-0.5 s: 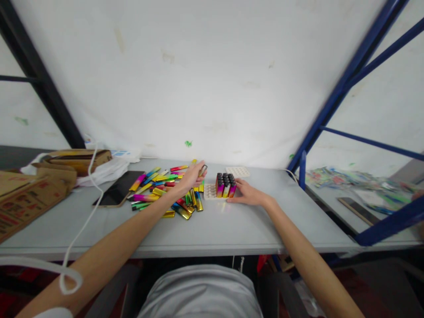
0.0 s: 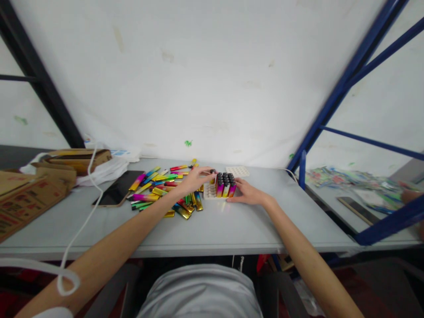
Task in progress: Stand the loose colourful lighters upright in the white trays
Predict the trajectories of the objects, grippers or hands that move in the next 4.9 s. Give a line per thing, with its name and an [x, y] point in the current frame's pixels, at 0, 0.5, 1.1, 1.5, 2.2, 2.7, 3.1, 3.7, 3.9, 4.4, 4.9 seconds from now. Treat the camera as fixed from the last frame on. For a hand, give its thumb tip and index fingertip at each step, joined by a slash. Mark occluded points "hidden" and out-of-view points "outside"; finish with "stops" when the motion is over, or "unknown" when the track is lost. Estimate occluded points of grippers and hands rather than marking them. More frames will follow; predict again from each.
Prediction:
red and gold lighter: [178, 168] [178, 168] [178, 168] [181, 165] [185, 159] [200, 163] [201, 165] [202, 172] [200, 172] [204, 170] [205, 170]
left hand: [217, 175]/[217, 175] [216, 177]/[216, 173] [213, 184]/[214, 182] unknown

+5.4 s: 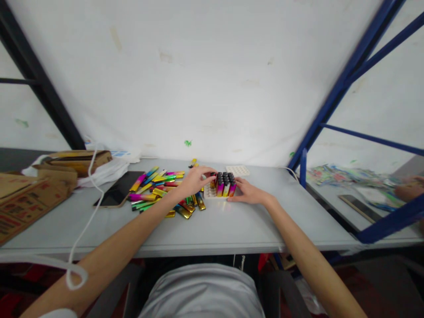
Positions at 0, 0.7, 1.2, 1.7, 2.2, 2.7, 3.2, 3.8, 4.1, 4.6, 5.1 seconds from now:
magenta and gold lighter: [138, 182] [138, 182] [156, 177] [174, 173] [191, 169] [191, 170] [197, 166] [197, 163] [197, 169] [200, 170] [205, 170]
left hand: [216, 177]/[219, 175] [216, 180]/[217, 175] [154, 174]/[147, 171] [158, 173]/[158, 168] [198, 171]/[200, 172] [198, 163]/[195, 163] [206, 170]/[200, 164] [204, 161]/[200, 170] [205, 169]/[196, 177] [210, 169]/[203, 176] [213, 169]/[210, 175]

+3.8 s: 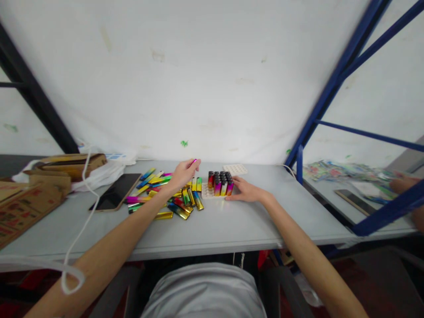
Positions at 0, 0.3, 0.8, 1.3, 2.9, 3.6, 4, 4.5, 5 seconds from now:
magenta and gold lighter: [193, 163] [194, 170] [197, 170] [202, 170] [210, 182] stops
left hand: [201, 161]/[197, 170] [201, 169]/[194, 177] [207, 169]/[200, 176] [210, 168]/[207, 174] unknown

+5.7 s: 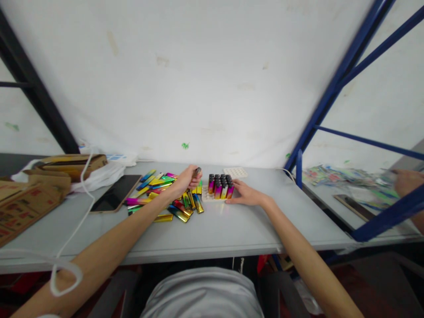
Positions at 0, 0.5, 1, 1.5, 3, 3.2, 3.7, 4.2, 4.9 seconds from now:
yellow-gold lighter: [196, 174] [196, 174] [203, 175] [210, 186] stops
red and gold lighter: hidden hidden hidden hidden [193, 177] [194, 177] [193, 176] [189, 169] [196, 172]
left hand: [200, 168]/[197, 177] [201, 168]/[198, 177] [211, 172]/[208, 174] [214, 184]/[214, 181] [197, 179]/[193, 180] [199, 183]/[197, 180] [192, 179]/[195, 179] [196, 173]/[196, 166] [203, 163]/[201, 167]

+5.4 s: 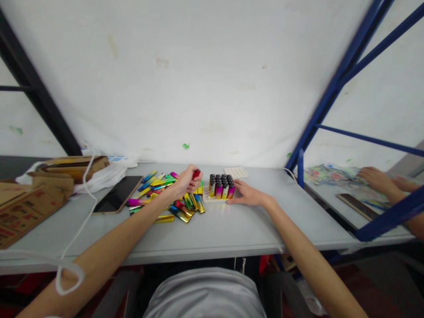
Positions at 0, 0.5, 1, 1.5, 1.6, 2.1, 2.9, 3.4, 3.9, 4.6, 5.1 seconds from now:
red and gold lighter: [196, 175] [199, 176] [207, 176] [212, 189] stops
green and gold lighter: hidden hidden hidden hidden hidden hidden hidden [177, 163] [196, 171] stops
left hand: [199, 169]/[195, 178] [203, 169]/[199, 180] [216, 178]/[215, 180] [215, 189]/[217, 186] [215, 190]/[217, 187] [215, 189]/[218, 185] [172, 177]/[168, 177] [182, 166]/[179, 164] [203, 171]/[199, 172] [201, 166]/[201, 175] [199, 171]/[196, 178]

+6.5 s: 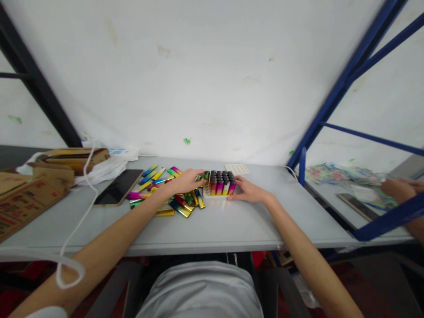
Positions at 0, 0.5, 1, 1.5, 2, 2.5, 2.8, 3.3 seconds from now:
metallic lighter with black top: hidden hidden [194, 181] [196, 175] [193, 161] [194, 168] [196, 170] [195, 167]
left hand: [207, 181]/[207, 179] [202, 186]/[198, 180] [202, 189]/[196, 183] [204, 185]/[200, 176] [203, 162]/[203, 161] [197, 161]/[193, 172] [199, 165]/[194, 174] [202, 161]/[199, 166]

